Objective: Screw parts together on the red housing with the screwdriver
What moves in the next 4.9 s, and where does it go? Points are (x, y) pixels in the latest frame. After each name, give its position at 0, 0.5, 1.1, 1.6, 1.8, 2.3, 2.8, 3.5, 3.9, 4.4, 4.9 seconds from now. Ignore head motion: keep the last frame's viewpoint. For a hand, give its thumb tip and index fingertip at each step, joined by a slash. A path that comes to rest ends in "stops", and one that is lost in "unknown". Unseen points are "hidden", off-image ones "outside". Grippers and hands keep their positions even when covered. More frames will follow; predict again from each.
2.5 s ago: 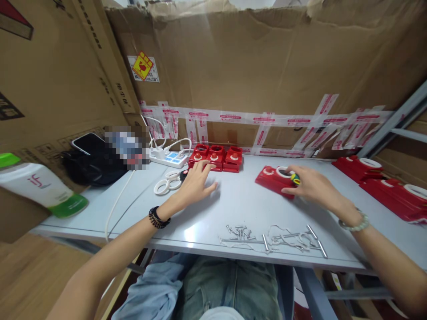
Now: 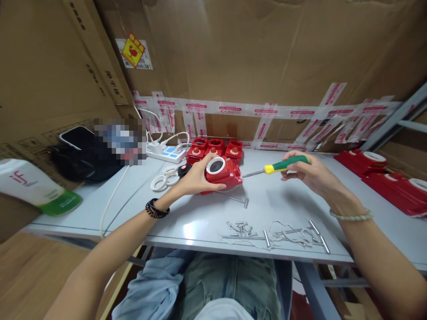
green and yellow screwdriver: (275, 167) (273, 172) (293, 167) (259, 181) (254, 188) (248, 197) (258, 190) (286, 172) (272, 172) stops
red housing with white ring: (220, 172) (220, 173) (219, 172) (222, 175) (215, 168) (215, 168) (222, 174) (235, 194) stops
left hand: (226, 188)/(222, 163) (226, 188)/(223, 163) (224, 188)/(223, 162) (227, 192)/(226, 164) (222, 184)/(221, 158) (220, 183)/(220, 157) (224, 188)/(225, 163) (248, 207)/(246, 181) stops
right hand: (283, 166)/(284, 161) (277, 166)/(281, 160) (280, 162)/(286, 156) (246, 183)/(248, 187) (246, 192)/(247, 194) (250, 203)/(251, 201) unknown

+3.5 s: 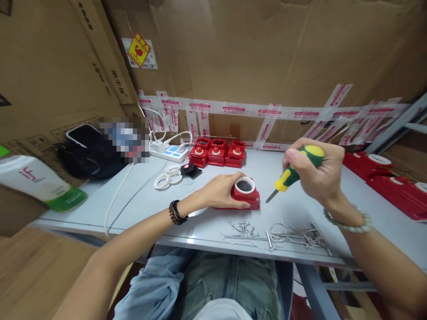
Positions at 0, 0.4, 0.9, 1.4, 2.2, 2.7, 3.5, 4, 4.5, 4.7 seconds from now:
green and yellow screwdriver: (291, 174) (277, 174) (277, 174) (277, 174) (269, 171) stops
right hand: (287, 150)/(288, 166) (273, 151)/(275, 164) (270, 151)/(278, 156) (275, 147)/(282, 161) (255, 154)/(282, 161) unknown

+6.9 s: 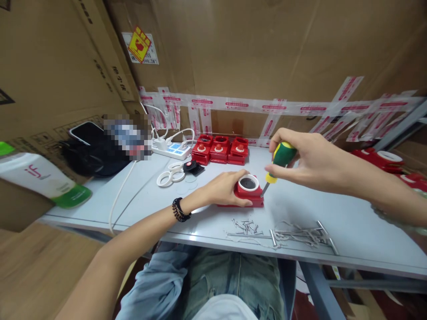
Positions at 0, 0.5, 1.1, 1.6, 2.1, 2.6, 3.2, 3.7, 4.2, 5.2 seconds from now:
green and yellow screwdriver: (276, 169) (278, 168) (282, 163) (283, 173) (286, 156) (276, 155) (278, 156) (279, 155) (278, 156) hidden
left hand: (252, 207)/(253, 180) (252, 206)/(253, 179) (253, 206)/(254, 176) (261, 219)/(253, 210) (254, 207)/(254, 181) (251, 205)/(252, 175) stops
right hand: (272, 166)/(274, 153) (272, 165)/(277, 143) (274, 155)/(279, 140) (275, 161)/(282, 147) (281, 144)/(288, 134) (270, 146)/(278, 141) (272, 146)/(281, 140) stops

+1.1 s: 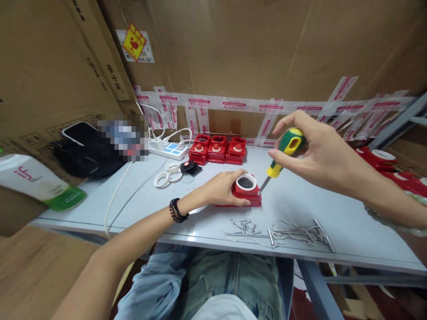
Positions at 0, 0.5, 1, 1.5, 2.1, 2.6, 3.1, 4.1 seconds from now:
green and yellow screwdriver: (279, 163) (280, 172) (283, 155) (273, 155) (275, 155) (276, 154) (276, 155) hidden
left hand: (250, 205)/(252, 176) (259, 218)/(251, 210) (251, 206)/(251, 181) (249, 205)/(250, 175) stops
right hand: (271, 155)/(276, 139) (272, 161)/(279, 146) (278, 143)/(285, 134) (267, 145)/(276, 140) (269, 145)/(279, 140) stops

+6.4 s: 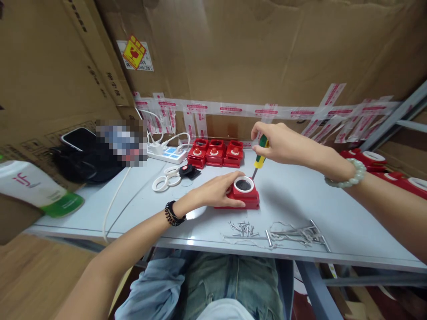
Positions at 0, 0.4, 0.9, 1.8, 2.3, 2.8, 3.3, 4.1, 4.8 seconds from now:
green and yellow screwdriver: (260, 157) (259, 157) (260, 157) (262, 157) (262, 157) (263, 155) (278, 161) (269, 173) (247, 155)
red housing with white ring: (239, 195) (239, 195) (239, 194) (240, 195) (239, 194) (239, 194) (239, 194) (239, 193) (250, 193)
left hand: (247, 207)/(249, 180) (247, 207)/(248, 180) (247, 207)/(249, 180) (247, 207)/(249, 181) (247, 207)/(249, 180) (247, 207)/(249, 180) (248, 209)/(250, 173) (253, 233)/(246, 220) (244, 206)/(239, 180)
right hand: (256, 151)/(254, 142) (257, 154)/(253, 146) (256, 148)/(258, 143) (260, 158)/(257, 143) (257, 152)/(258, 140) (258, 150)/(260, 135) (272, 148)/(279, 142) (266, 158)/(268, 154) (248, 141)/(250, 137)

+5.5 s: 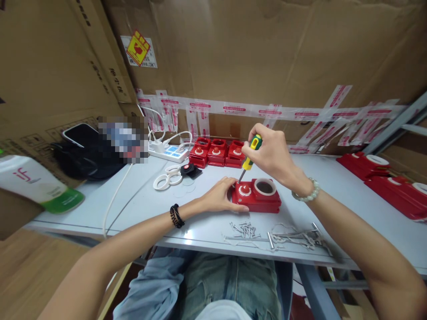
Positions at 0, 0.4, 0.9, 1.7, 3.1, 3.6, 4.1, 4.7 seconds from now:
left hand: (250, 212)/(237, 193) (251, 212)/(235, 193) (250, 212)/(238, 192) (250, 212)/(238, 191) (252, 206)/(246, 188) (253, 206)/(244, 190) (252, 206)/(244, 190) (253, 206)/(240, 192)
right hand: (249, 145)/(251, 144) (239, 145)/(242, 148) (248, 141)/(250, 145) (249, 141)/(252, 144) (238, 149)/(240, 144) (240, 145)/(253, 149) (244, 152)/(244, 150) (242, 151)/(246, 139)

